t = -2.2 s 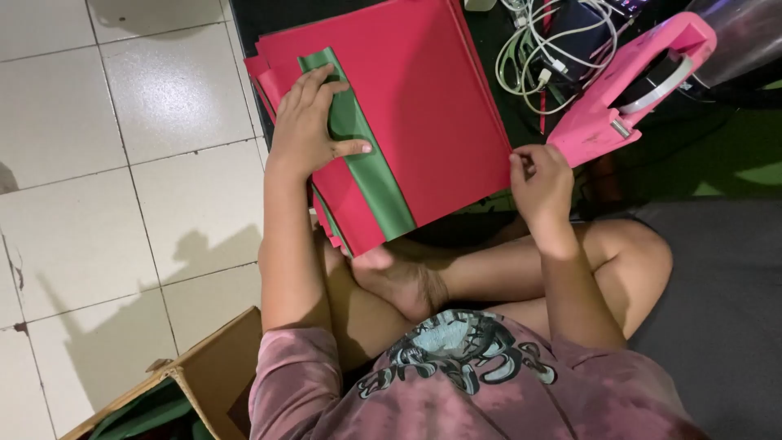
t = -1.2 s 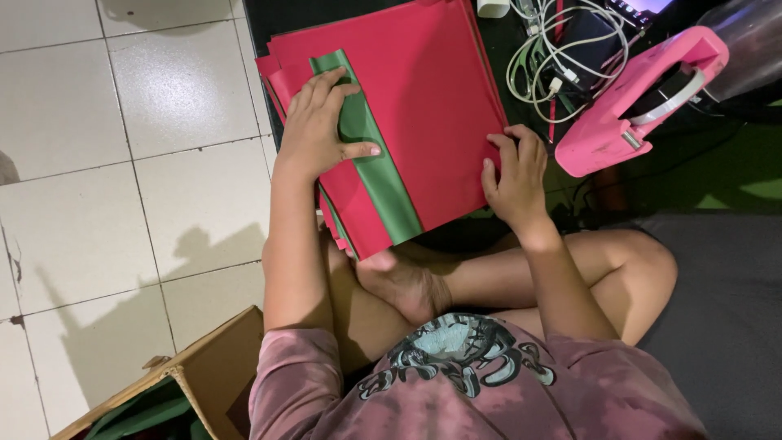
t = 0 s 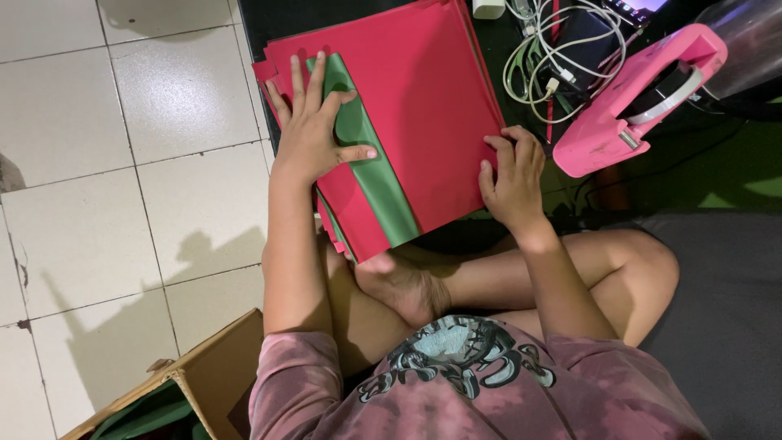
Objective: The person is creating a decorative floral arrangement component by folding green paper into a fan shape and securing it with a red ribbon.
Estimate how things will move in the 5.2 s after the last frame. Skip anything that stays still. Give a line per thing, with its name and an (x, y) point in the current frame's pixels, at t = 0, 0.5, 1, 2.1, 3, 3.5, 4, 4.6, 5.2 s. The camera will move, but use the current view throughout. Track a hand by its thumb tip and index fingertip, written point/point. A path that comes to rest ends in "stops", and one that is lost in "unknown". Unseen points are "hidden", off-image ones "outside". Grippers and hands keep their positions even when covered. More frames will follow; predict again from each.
left hand: (379, 163)/(351, 98) (377, 160)/(351, 95) (377, 160)/(351, 96) (376, 160)/(352, 96) (377, 159)/(353, 95) (374, 158)/(351, 89) (380, 149)/(350, 81) (383, 148)/(354, 74) (366, 92)/(349, 37)
right hand: (484, 164)/(489, 137) (510, 156)/(519, 142) (511, 155)/(526, 137) (500, 160)/(515, 151) (488, 101)/(488, 86) (400, 129)/(390, 75) (398, 137)/(379, 88) stops

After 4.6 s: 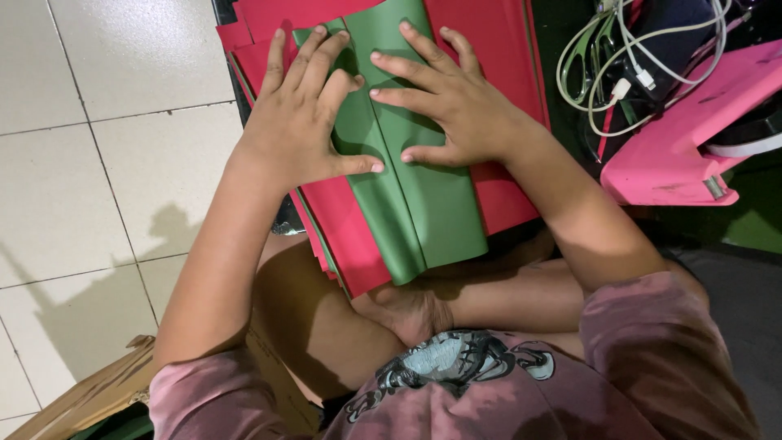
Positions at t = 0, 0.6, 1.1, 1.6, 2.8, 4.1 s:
left hand: (385, 171)/(351, 76) (365, 101)/(345, 30) (366, 104)/(344, 49) (363, 104)/(345, 52) (360, 107)/(345, 41) (351, 86)/(339, 42)
right hand: (399, 158)/(375, 95) (402, 158)/(379, 96) (401, 159)/(379, 95) (407, 155)/(379, 96) (408, 160)/(379, 102) outside

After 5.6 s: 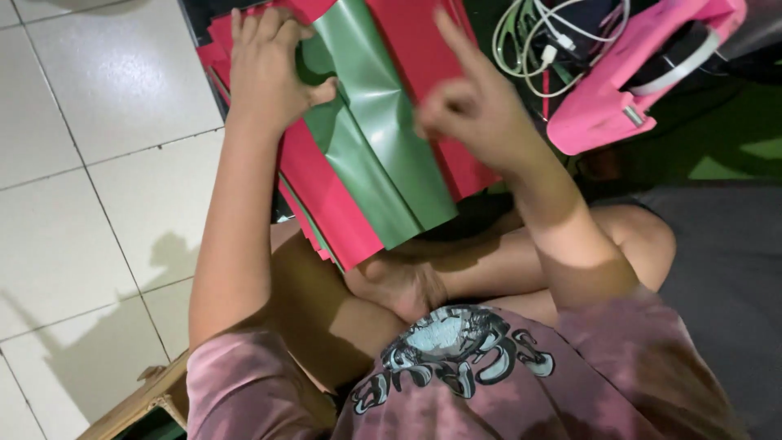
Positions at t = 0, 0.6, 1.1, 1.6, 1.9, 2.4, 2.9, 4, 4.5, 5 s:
green and red wrapping paper sheet: (369, 128) (375, 133) (378, 134) (372, 131) (391, 120) (394, 155) (391, 166) (423, 174) (410, 176) (411, 173)
left hand: (330, 88)/(305, 33) (332, 85)/(310, 34) (338, 86)/(319, 36) (342, 102)/(312, 43) (310, 101)/(261, 60) (280, 190)/(259, 164) (303, 216)/(286, 202) (323, 204)/(316, 208) (312, 218)/(318, 194) (305, 214)/(312, 194)
right hand: (424, 119)/(442, 20) (335, 22)/(333, 61) (337, 38)/(336, 48) (384, 107)/(416, 72) (436, 164)/(452, 123) (421, 220)/(427, 204) (491, 159)/(522, 134) (522, 128)/(533, 104) (442, 211)/(431, 117) (432, 181)/(420, 148)

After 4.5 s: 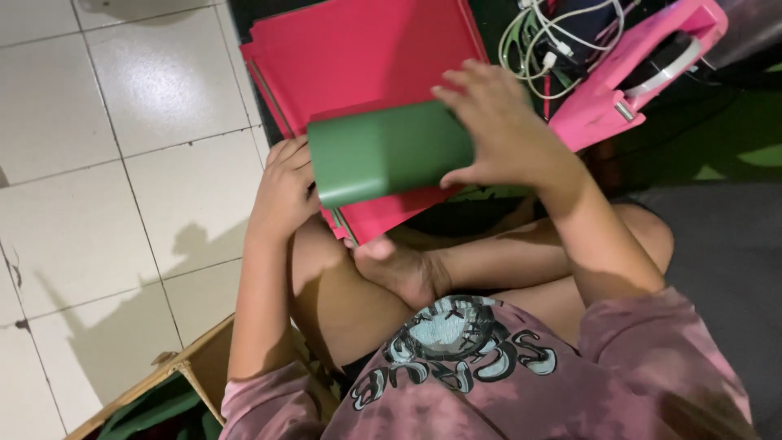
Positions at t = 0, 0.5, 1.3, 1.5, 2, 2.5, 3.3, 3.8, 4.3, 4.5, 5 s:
left hand: (325, 188)/(331, 165) (319, 185)/(326, 165) (266, 165)/(274, 160) (340, 188)/(338, 158) (377, 168)/(379, 147) (374, 168)/(374, 157) (369, 162)/(371, 144) (409, 212)/(381, 154) (422, 221)/(383, 154) (401, 215)/(378, 172) (353, 184)/(356, 172)
right hand: (446, 181)/(435, 89) (437, 156)/(426, 124) (442, 157)/(429, 144) (444, 158)/(434, 147) (434, 168)/(424, 142) (440, 164)/(426, 140) (439, 116)/(443, 114) (443, 116)/(447, 112) (398, 138)/(400, 138) (370, 150)/(368, 151) (380, 196)/(378, 160)

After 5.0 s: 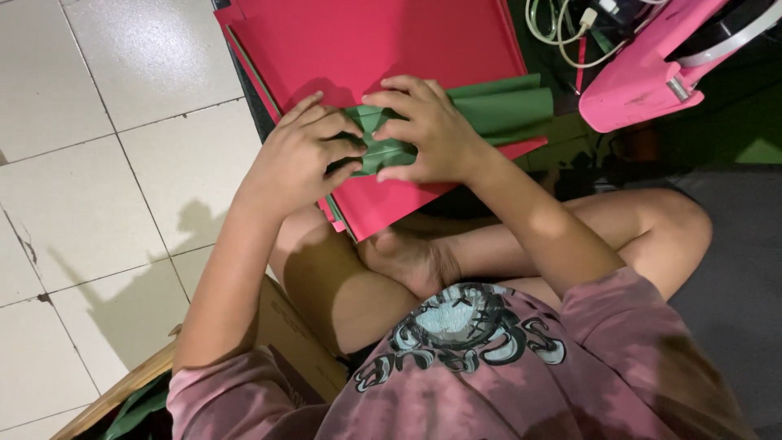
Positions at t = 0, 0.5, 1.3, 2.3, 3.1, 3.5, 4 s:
green and red wrapping paper sheet: (434, 122) (439, 113) (443, 107) (455, 94) (519, 207) (561, 260) (558, 242)
left hand: (353, 165)/(357, 151) (361, 166)/(365, 148) (358, 163)/(356, 152) (354, 157)/(357, 148) (415, 241)/(408, 239) (459, 277)/(447, 265) (430, 254)/(407, 237)
right hand: (383, 177)/(381, 138) (381, 171)/(373, 135) (375, 161)/(375, 139) (365, 131)/(366, 134) (417, 249)/(448, 270) (475, 292)/(474, 268) (458, 239)/(468, 235)

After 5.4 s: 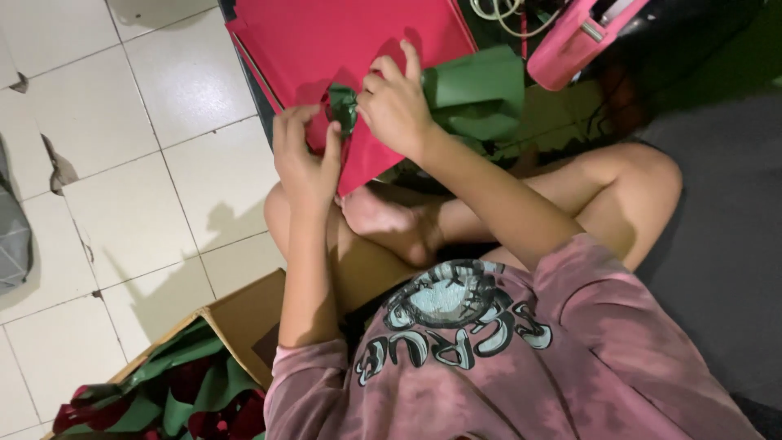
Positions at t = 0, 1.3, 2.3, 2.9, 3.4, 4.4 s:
left hand: (335, 127)/(318, 112) (342, 89)/(334, 90) (331, 120)/(323, 110) (326, 125)/(327, 122) (347, 113)/(335, 120) (330, 127)/(330, 119)
right hand: (359, 103)/(366, 100) (349, 86)/(356, 86) (356, 93)/(358, 92) stops

